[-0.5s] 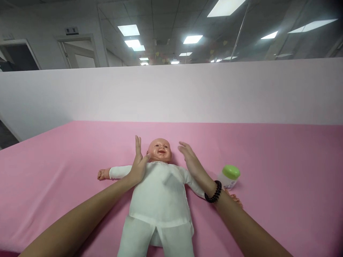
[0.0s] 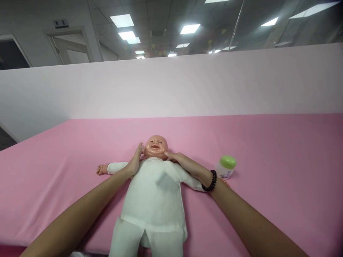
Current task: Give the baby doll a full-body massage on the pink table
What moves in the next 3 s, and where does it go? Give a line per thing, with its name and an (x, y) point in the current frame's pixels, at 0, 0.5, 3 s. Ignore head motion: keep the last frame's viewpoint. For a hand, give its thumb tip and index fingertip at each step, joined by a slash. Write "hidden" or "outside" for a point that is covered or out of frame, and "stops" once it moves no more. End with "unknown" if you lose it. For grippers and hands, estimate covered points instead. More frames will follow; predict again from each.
baby doll in white clothes: (154, 200) (152, 203) (141, 229)
right hand: (164, 153)/(158, 162) (159, 163)/(160, 155) (163, 128)/(143, 135)

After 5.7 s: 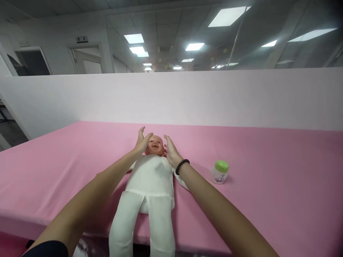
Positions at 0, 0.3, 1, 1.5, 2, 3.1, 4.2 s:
baby doll in white clothes: (151, 182) (152, 180) (153, 160) stops
left hand: (152, 133)/(146, 126) (154, 134)/(156, 132) (153, 129)/(154, 127) stops

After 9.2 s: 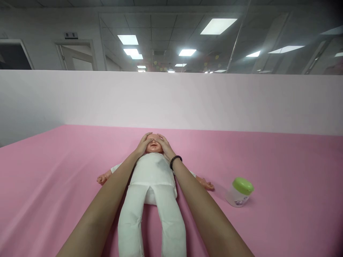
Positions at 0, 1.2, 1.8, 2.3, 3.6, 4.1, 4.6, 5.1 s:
left hand: (153, 139)/(153, 133) (153, 139)/(153, 133) (152, 139)/(152, 134) (153, 139)/(153, 133) (154, 152)/(150, 132) stops
right hand: (155, 139)/(157, 134) (155, 139)/(157, 134) (155, 138)/(157, 134) (154, 139)/(157, 134) (155, 147)/(157, 135) (158, 138)/(156, 137) (155, 150)/(157, 134) (158, 138)/(156, 137)

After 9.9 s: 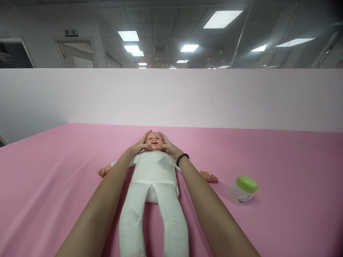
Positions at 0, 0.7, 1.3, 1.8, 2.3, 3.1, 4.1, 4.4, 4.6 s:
baby doll in white clothes: (155, 173) (155, 173) (154, 172) (155, 172) (154, 176) (154, 185) stops
small jar with green lid: (243, 190) (243, 190) (243, 190) (243, 190) (243, 190) (243, 190) (188, 188) (185, 187) (185, 188)
left hand: (152, 147)/(151, 130) (154, 148)/(151, 129) (155, 147)/(151, 130) (155, 147)/(148, 132) (152, 149)/(145, 141) (144, 156)/(143, 150) (163, 160)/(180, 166) (162, 159)/(181, 170) (161, 159)/(181, 170)

